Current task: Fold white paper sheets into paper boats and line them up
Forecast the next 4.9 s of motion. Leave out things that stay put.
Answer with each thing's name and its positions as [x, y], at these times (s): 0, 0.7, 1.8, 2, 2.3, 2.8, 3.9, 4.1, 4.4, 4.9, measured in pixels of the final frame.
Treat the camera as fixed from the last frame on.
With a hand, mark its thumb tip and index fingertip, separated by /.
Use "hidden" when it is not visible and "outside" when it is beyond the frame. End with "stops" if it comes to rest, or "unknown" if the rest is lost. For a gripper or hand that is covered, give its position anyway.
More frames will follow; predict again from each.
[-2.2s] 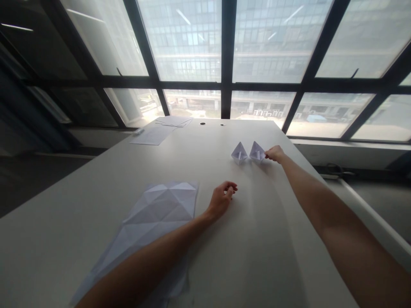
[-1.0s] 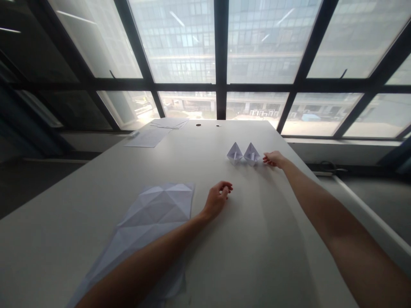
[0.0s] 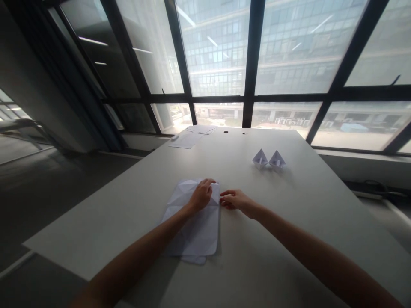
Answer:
creased white paper sheet: [196, 216] [202, 214] [277, 220] [273, 222] stops
left hand: [210, 187]/[217, 182] [203, 182]/[209, 178] [265, 206]/[267, 194] [263, 210]/[267, 198] [264, 214]/[267, 199] [264, 215]/[268, 200] [266, 220]/[271, 203] stops
right hand: [222, 200]/[220, 198] [219, 202]/[220, 203] [268, 206]/[265, 194] [267, 211]/[266, 198] [265, 208]/[265, 195] [289, 202]/[291, 191] [283, 204]/[282, 193] [277, 207]/[273, 193] [263, 215]/[263, 196] [271, 208]/[274, 193]

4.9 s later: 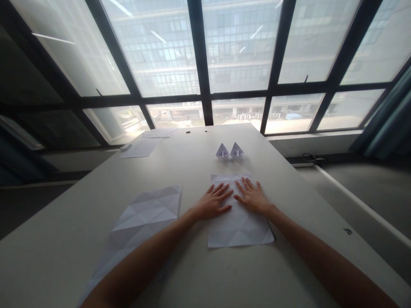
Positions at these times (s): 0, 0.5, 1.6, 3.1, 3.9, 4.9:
creased white paper sheet: [236, 209] [235, 205] [235, 203] [236, 208] [237, 207] [229, 197]
left hand: [231, 208]/[234, 191] [231, 205]/[229, 186] [227, 198]/[227, 187] [228, 202]/[231, 199] [234, 207]/[238, 205] [195, 174]/[203, 174]
right hand: [235, 196]/[237, 182] [232, 204]/[230, 186] [244, 188]/[244, 178] [257, 174]/[258, 168] [259, 178]/[258, 171] [254, 173]/[255, 165]

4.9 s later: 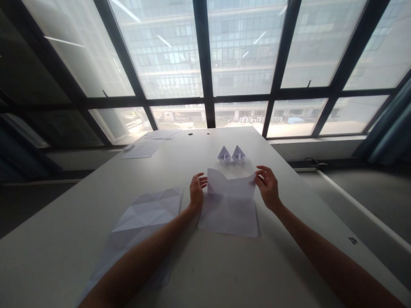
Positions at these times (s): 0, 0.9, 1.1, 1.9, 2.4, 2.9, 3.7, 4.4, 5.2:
left hand: [197, 176]/[204, 176] [228, 201]/[231, 192] [234, 209]/[235, 192] [232, 206]/[232, 191] [232, 206]/[233, 191] [232, 207]/[234, 193] [235, 213]/[236, 195] [230, 207]/[239, 209] [228, 205]/[238, 195]
right hand: [256, 177]/[258, 168] [237, 202]/[232, 196] [235, 205]/[231, 191] [234, 203]/[235, 189] [234, 202]/[236, 188] [239, 198]/[240, 187] [241, 196]/[244, 185] [241, 197]/[241, 190] [244, 194]/[245, 195]

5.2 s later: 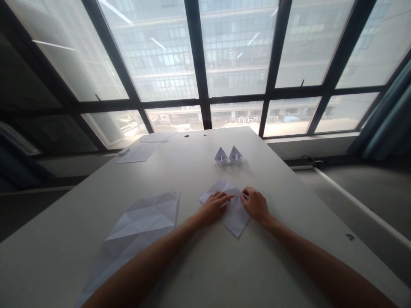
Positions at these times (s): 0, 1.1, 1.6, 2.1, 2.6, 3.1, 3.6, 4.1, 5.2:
creased white paper sheet: [232, 206] [227, 215] [230, 204] [228, 211] [231, 208] [232, 207] [233, 206] [228, 208] [233, 210]
left hand: [225, 207]/[235, 196] [218, 191]/[225, 197] [212, 187]/[214, 179] [229, 208]/[233, 194] [232, 209]/[232, 193] unknown
right hand: [242, 195]/[243, 196] [241, 189]/[239, 190] [245, 191]/[247, 179] [232, 207]/[224, 193] [232, 203]/[231, 190] [258, 185]/[258, 181] [243, 191]/[237, 191] [235, 203]/[230, 199] [247, 191]/[248, 180]

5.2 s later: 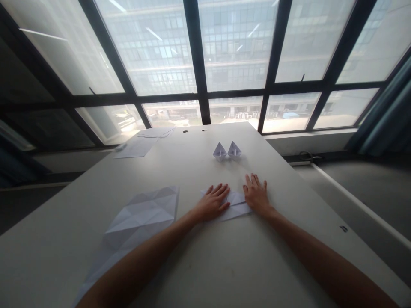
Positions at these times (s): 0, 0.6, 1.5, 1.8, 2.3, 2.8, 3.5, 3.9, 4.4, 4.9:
right hand: [245, 186]/[246, 175] [232, 193]/[233, 182] unknown

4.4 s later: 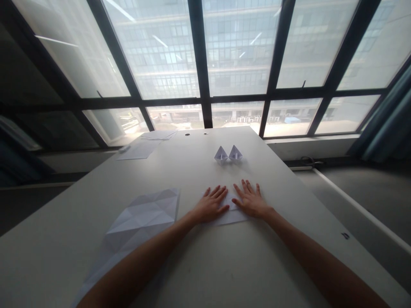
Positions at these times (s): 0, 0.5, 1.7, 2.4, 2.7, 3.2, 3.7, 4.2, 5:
left hand: [229, 207]/[229, 190] [229, 207]/[230, 190] [219, 195]/[217, 183] [233, 213]/[238, 196] [234, 216]/[237, 196] [234, 217]/[237, 195] [228, 201]/[234, 199] [231, 210]/[234, 192] [230, 207]/[234, 193]
right hand: [232, 199]/[235, 184] [234, 194]/[236, 181] [230, 203]/[229, 190] [236, 199]/[232, 188] [237, 199]/[232, 188] [236, 198]/[230, 189] stops

